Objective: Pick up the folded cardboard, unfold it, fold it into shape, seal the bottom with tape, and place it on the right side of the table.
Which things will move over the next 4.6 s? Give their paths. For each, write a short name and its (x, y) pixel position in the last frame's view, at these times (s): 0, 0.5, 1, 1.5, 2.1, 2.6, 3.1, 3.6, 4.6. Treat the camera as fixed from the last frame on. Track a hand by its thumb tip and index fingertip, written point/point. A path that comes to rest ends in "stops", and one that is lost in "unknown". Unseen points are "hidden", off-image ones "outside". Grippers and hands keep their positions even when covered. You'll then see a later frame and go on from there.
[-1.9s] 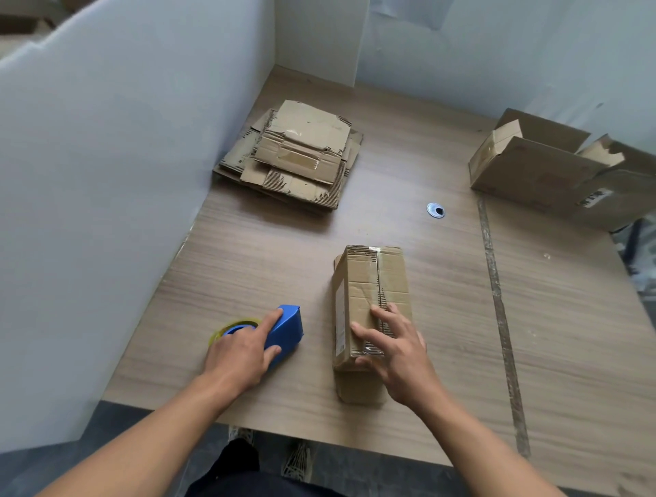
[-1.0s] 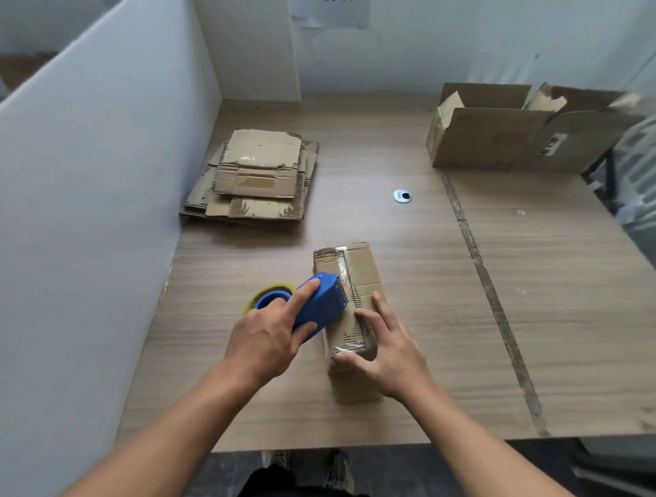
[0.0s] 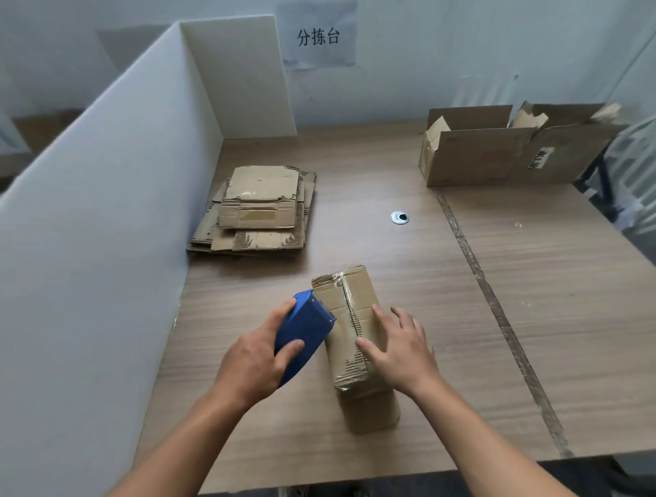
blue tape dispenser: (300, 332) (268, 343) (275, 343) (279, 346) (276, 339) (257, 342) (258, 342) (263, 343) (280, 346)
cardboard box with printed barcode: (353, 332) (347, 329) (353, 333) (355, 336) (355, 337) (363, 339) (369, 339) (362, 322) (345, 318)
left hand: (298, 338)/(291, 297) (264, 349)/(253, 308) (271, 346)/(261, 306) (276, 348)/(265, 306) (272, 342)/(260, 300) (255, 344)/(244, 303) (256, 340)/(247, 301) (261, 345)/(252, 306) (280, 368)/(276, 316)
right hand: (357, 335)/(371, 302) (325, 404)/(335, 336) (337, 390)/(340, 338) (361, 382)/(345, 340) (337, 344)/(348, 300) (369, 369)/(329, 310) (362, 353)/(337, 302) (327, 376)/(345, 330) (367, 356)/(336, 323)

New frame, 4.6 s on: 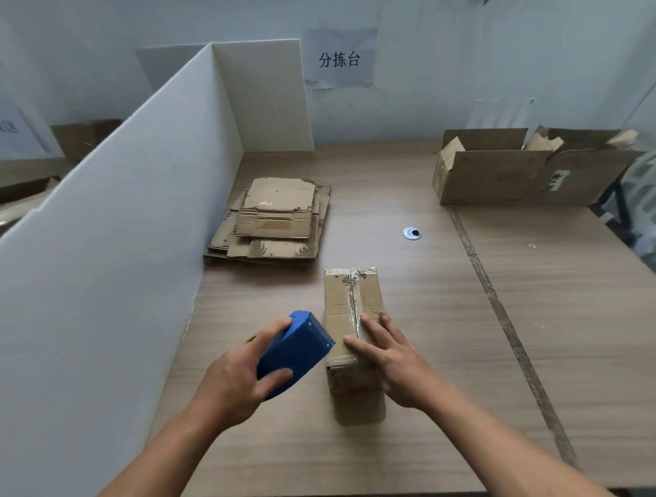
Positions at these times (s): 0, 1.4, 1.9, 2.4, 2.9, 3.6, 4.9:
blue tape dispenser: (292, 350) (279, 384) (277, 371) stops
left hand: (290, 373)/(290, 320) (278, 388)/(297, 341) (286, 363)/(304, 342) (285, 364)/(302, 347) (295, 362)/(308, 354) (299, 357)/(308, 347) (301, 359)/(311, 346)
right hand: (375, 367)/(346, 332) (440, 341)/(450, 357) (418, 343)/(432, 363) (418, 348)/(431, 368) (406, 358)/(418, 378) (393, 367)/(387, 363) (384, 378)/(387, 381)

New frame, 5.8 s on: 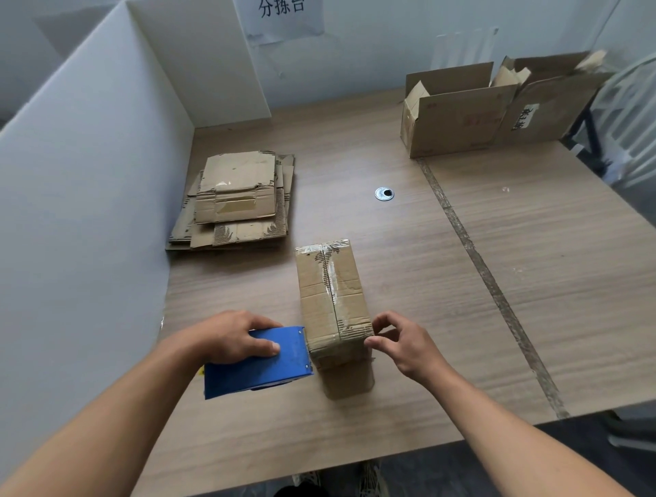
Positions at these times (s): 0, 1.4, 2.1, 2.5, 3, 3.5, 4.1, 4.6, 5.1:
blue tape dispenser: (258, 364) (227, 379) (251, 375) (245, 368) (231, 363) (227, 372) stops
cardboard box with printed barcode: (334, 304) (326, 299) (319, 300) (319, 299) (321, 302) (324, 298) stops
left hand: (277, 346)/(286, 329) (250, 364)/(262, 354) (284, 345)/(280, 345) (297, 348)/(293, 331) (261, 384)/(246, 342) (312, 354)/(306, 309) (317, 357)/(313, 312) (317, 363)/(311, 314) (328, 361)/(317, 311)
right hand: (365, 343)/(371, 332) (333, 344)/(320, 316) (328, 344)/(311, 317) (325, 346)/(310, 317) (319, 354)/(315, 323) (341, 355)/(315, 314) (335, 352)/(321, 316) (340, 344)/(322, 315) (337, 344)/(323, 313)

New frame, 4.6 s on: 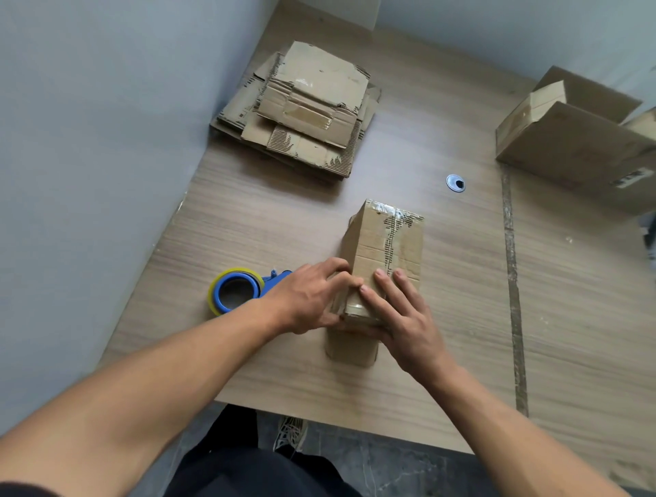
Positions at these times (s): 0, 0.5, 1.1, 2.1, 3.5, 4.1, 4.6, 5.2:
cardboard box with printed barcode: (381, 266) (383, 270) (383, 267) (401, 312) (424, 309) (405, 315) (403, 316) (408, 309)
left hand: (338, 324)/(357, 277) (357, 331)/(363, 277) (343, 311)/(356, 283) (362, 308)/(367, 282) (379, 294)/(370, 253) (351, 297)/(353, 243) (358, 324)/(357, 313) (341, 310)/(360, 268)
right hand: (369, 318)/(369, 283) (374, 320)/(371, 282) (379, 321)/(389, 278) (469, 274)/(483, 269) (504, 313)/(499, 292) (456, 329)/(486, 289) (446, 309)/(453, 274) (466, 278)/(484, 259)

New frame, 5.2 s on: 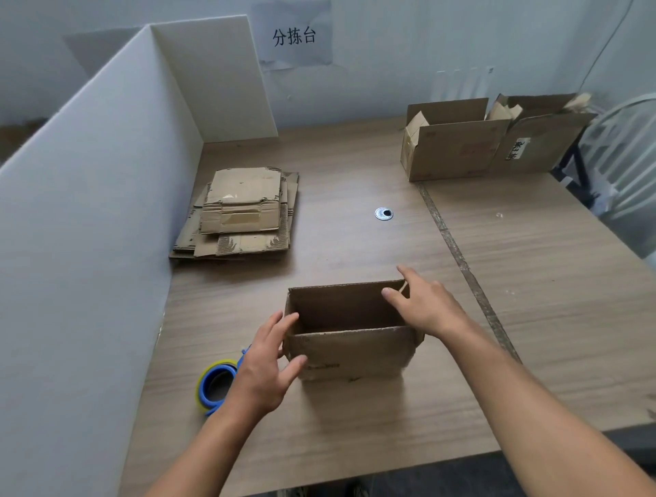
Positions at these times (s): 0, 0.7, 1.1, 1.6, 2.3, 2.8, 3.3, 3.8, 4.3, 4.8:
cardboard box with printed barcode: (351, 333) (351, 333) (351, 335) (356, 317) (489, 279) outside outside (604, 157) (554, 157) (541, 161)
left hand: (300, 359)/(298, 317) (307, 368)/(317, 360) (306, 363)/(286, 311) (318, 343)/(310, 327) (381, 282)/(382, 263) (551, 271)/(547, 254) (577, 210)/(570, 195) (539, 172)/(529, 163) (518, 170)/(508, 162) (524, 176)/(514, 168)
right hand: (386, 288)/(401, 266) (396, 301)/(396, 285) (434, 306)/(423, 302) (390, 348)/(414, 300) (520, 310)/(584, 284) outside outside (625, 170)/(645, 160) (572, 174)/(591, 154) (583, 170)/(598, 162)

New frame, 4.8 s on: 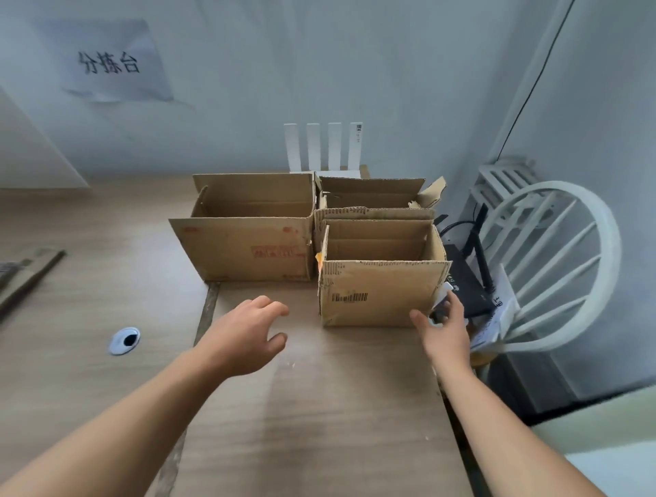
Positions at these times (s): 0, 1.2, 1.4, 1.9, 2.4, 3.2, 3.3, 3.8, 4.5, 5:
right hand: (413, 309)/(445, 292) outside outside outside outside outside outside outside outside outside

